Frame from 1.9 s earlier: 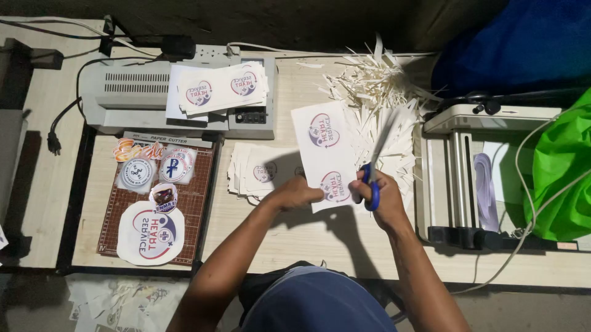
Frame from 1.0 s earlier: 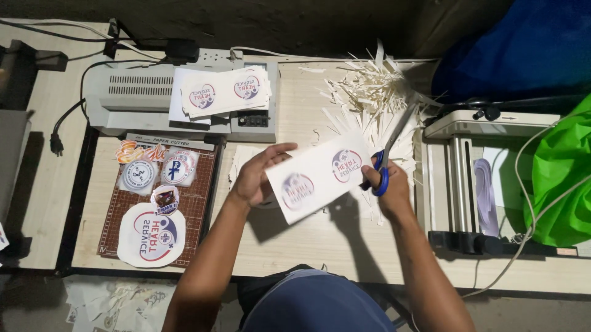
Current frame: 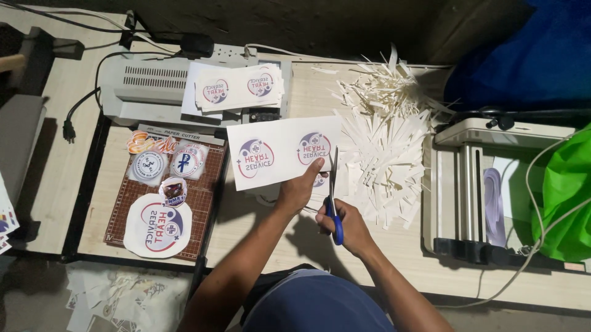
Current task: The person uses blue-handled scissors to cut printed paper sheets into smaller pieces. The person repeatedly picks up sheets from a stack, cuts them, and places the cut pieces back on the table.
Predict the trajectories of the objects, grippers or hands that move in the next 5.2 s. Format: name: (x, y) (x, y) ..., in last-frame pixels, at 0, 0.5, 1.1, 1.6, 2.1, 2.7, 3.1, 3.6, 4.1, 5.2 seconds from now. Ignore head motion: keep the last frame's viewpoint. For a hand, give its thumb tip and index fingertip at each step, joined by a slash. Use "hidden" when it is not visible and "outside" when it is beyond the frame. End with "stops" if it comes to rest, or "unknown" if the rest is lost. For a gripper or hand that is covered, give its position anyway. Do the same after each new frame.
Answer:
blue-handled scissors: (332, 198) (336, 196) (364, 187) (370, 190) (373, 190) (378, 183) (343, 212) (336, 207) (337, 204) (349, 193)
paper sheet with two heart logos: (284, 153) (290, 151) (329, 151) (335, 155) (326, 160) (350, 160) (320, 138) (316, 135) (321, 139) (335, 159)
left hand: (320, 161)/(319, 155) (327, 160)/(326, 153) (357, 170)/(355, 165) (363, 175)/(359, 170) (352, 181)/(350, 176) (343, 194)/(338, 186) (323, 170)/(321, 163) (321, 168)/(320, 162) (323, 174)/(320, 168) (330, 194)/(329, 182)
right hand: (318, 216)/(321, 217) (319, 213)/(326, 221) (347, 199)/(350, 208) (351, 201)/(355, 209) (355, 200)/(356, 206) (356, 194)/(360, 197) (328, 229)/(331, 227) (321, 224)/(325, 227) (322, 221)/(327, 226) (333, 205)/(336, 212)

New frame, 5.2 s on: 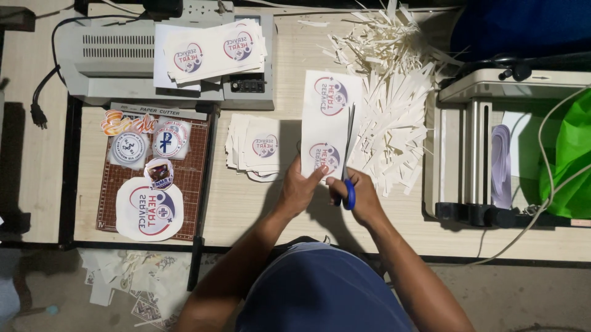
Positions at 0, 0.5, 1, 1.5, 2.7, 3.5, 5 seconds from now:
blue-handled scissors: (345, 164) (348, 162) (362, 151) (377, 150) (382, 156) (332, 184) (338, 174)
paper sheet with two heart logos: (329, 127) (330, 131) (344, 136) (359, 140) (317, 136) (296, 101) (316, 118)
left hand: (325, 167)/(323, 153) (327, 171)/(326, 158) (337, 176)/(336, 161) (349, 178)/(345, 160) (337, 170)/(331, 151) (313, 147)/(311, 138) (326, 162)/(322, 146)
right hand: (329, 179)/(332, 186) (328, 175)/(329, 181) (343, 166)/(341, 169) (356, 159)/(354, 167) (352, 168)/(352, 165) (321, 205)/(325, 206) (322, 192)/(328, 198)

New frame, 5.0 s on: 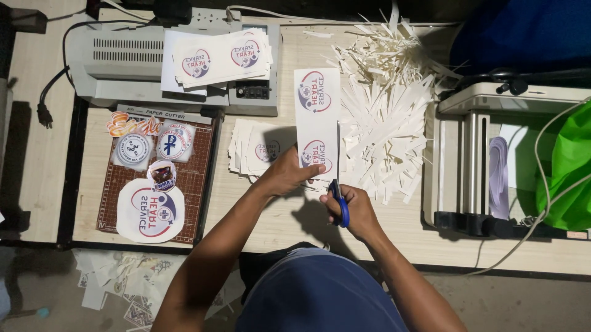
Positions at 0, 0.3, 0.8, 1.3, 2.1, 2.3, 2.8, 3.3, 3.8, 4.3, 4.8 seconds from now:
blue-handled scissors: (337, 180) (344, 176) (348, 173) (363, 167) (394, 158) (368, 174) (382, 158) (369, 161) (363, 165) (356, 173) (371, 161)
paper sheet with two heart logos: (317, 124) (325, 137) (329, 142) (344, 155) (366, 144) (342, 170) (275, 113) (218, 51) stops
left hand: (326, 167)/(322, 152) (330, 183)/(326, 170) (332, 187)/(330, 172) (341, 199)/(341, 177) (368, 185)/(366, 164) (332, 154)/(330, 157) (238, 115)/(238, 111) (188, 62)/(185, 59) (257, 132)/(252, 121) (267, 150)/(258, 130) (266, 143)/(267, 139)
right hand: (322, 198)/(328, 204) (328, 192)/(330, 197) (329, 188)/(331, 196) (345, 182)/(341, 183) (369, 176)/(371, 175) (355, 198)/(358, 195) (364, 174)/(364, 177) (355, 180)/(353, 181) (349, 183)/(351, 185) (342, 190)/(345, 194) (352, 174)/(354, 173)

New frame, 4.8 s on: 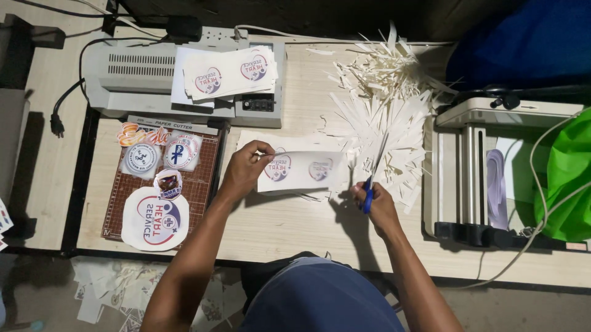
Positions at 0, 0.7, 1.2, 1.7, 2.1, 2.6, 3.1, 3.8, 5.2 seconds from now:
blue-handled scissors: (372, 176) (372, 168) (333, 200) (333, 195) (337, 192) (363, 189) (373, 190) (373, 172) (340, 191)
paper sheet with two heart logos: (298, 170) (298, 174) (270, 149) (277, 150) (284, 145) (320, 154) (332, 151) (339, 143) (324, 119)
left hand: (272, 157)/(273, 154) (332, 201)/(329, 178) (311, 154)/(310, 146) (318, 155)/(315, 147) (323, 154)/(320, 146) (353, 170)/(350, 164) (361, 171)/(357, 173) (340, 181)/(331, 171) (322, 161)/(319, 152)
right hand: (354, 188)/(356, 188) (349, 183)/(353, 180) (317, 223)/(322, 219) (318, 216)/(322, 217) (321, 209)/(328, 216) (345, 204)/(347, 209) (355, 203)/(357, 208) (350, 185)/(354, 187) (325, 209)/(328, 213)

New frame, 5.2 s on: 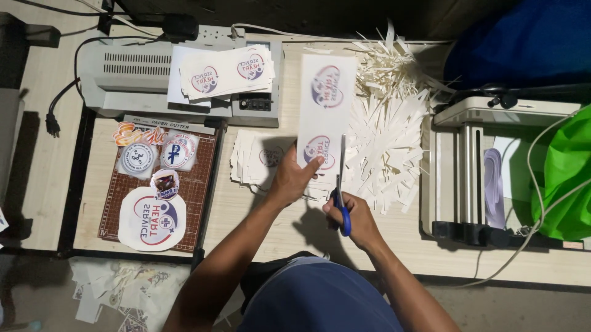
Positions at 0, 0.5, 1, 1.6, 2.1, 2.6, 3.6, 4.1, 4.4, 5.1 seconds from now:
blue-handled scissors: (340, 188) (344, 184) (345, 185) (353, 177) (358, 183) (374, 170) (399, 160) (351, 185) (336, 195) (340, 191)
paper sheet with two heart logos: (324, 116) (329, 125) (325, 128) (335, 142) (342, 148) (353, 157) (332, 158) (287, 151) (284, 148) (291, 146)
left hand: (322, 158)/(319, 149) (328, 165)/(326, 156) (327, 168)/(324, 158) (332, 184)/(331, 173) (336, 186)/(334, 176) (347, 195)/(344, 184) (301, 160)/(311, 152) (322, 156)/(319, 149) (321, 153)/(321, 147) (326, 153)/(327, 148)
right hand: (325, 206)/(328, 211) (328, 201)/(331, 206) (327, 202)/(332, 209) (335, 191)/(335, 196) (340, 188)/(339, 192) (354, 179)/(352, 183) (374, 172)/(375, 174) (333, 205)/(334, 202) (321, 216)/(324, 214) (324, 209)/(328, 214)

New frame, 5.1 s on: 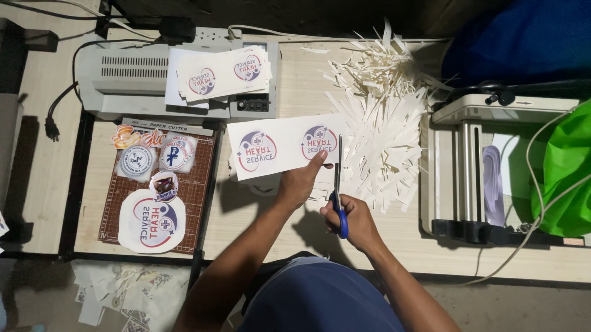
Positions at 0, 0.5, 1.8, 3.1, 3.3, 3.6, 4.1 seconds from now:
blue-handled scissors: (339, 191) (355, 186) (346, 190) (339, 187) (340, 186) (342, 185) (347, 181)
paper sheet with two heart logos: (288, 147) (310, 157) (311, 115) (326, 125) (327, 128) (325, 129) (331, 140)
left hand: (324, 153)/(324, 148) (342, 170)/(338, 165) (318, 156)/(315, 148) (326, 166)/(322, 153) (328, 168)/(324, 158) (328, 168)/(325, 158) (330, 180)/(327, 169)
right hand: (322, 209)/(327, 214) (336, 201)/(339, 207) (329, 210)/(331, 206) (324, 205)/(327, 211) (324, 204)/(326, 207) (325, 203)/(330, 209) (330, 197)/(333, 204)

